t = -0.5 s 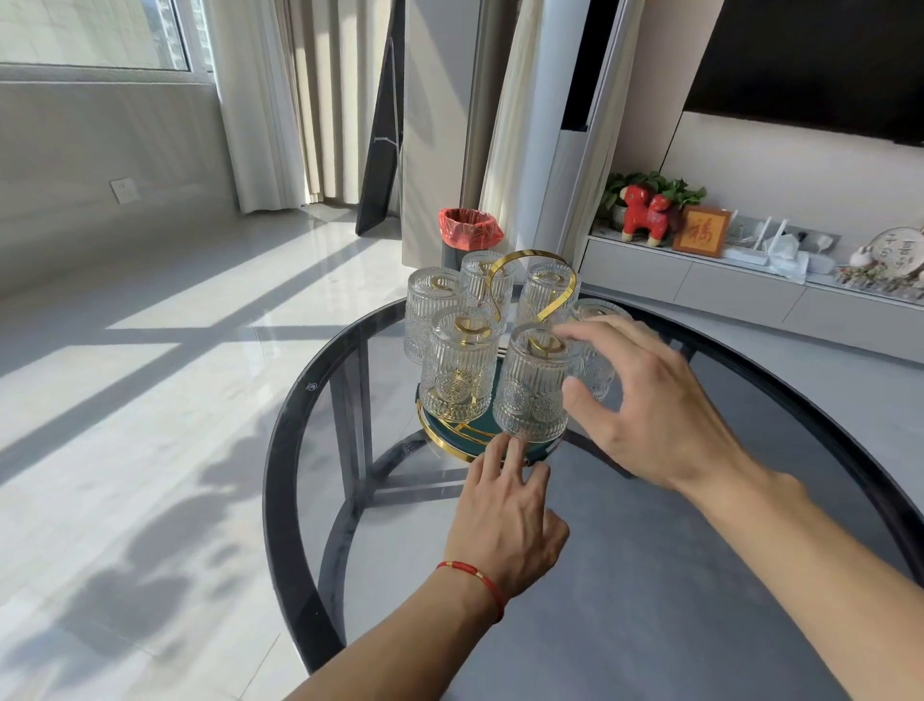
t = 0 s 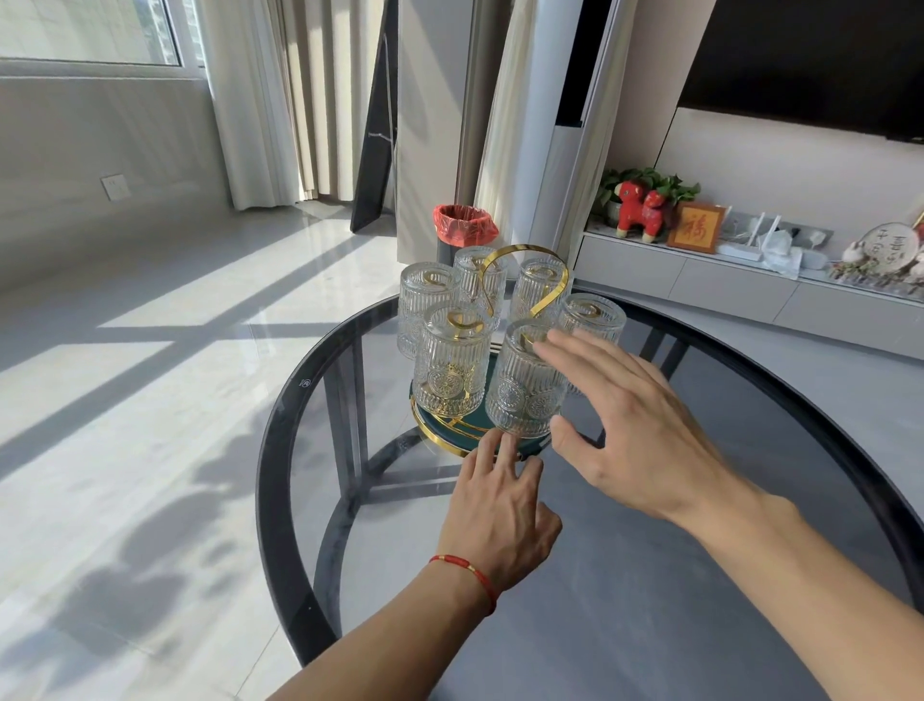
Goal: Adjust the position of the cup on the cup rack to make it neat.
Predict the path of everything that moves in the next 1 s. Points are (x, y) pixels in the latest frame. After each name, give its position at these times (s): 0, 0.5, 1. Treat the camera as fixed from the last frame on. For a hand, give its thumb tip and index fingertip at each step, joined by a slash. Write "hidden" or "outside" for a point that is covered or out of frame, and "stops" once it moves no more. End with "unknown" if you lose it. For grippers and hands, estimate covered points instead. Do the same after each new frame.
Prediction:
left hand: (542, 501)/(530, 467) (544, 502)/(527, 473) (532, 505)/(522, 486)
right hand: (553, 418)/(537, 343) (572, 421)/(552, 352) (615, 465)/(590, 383)

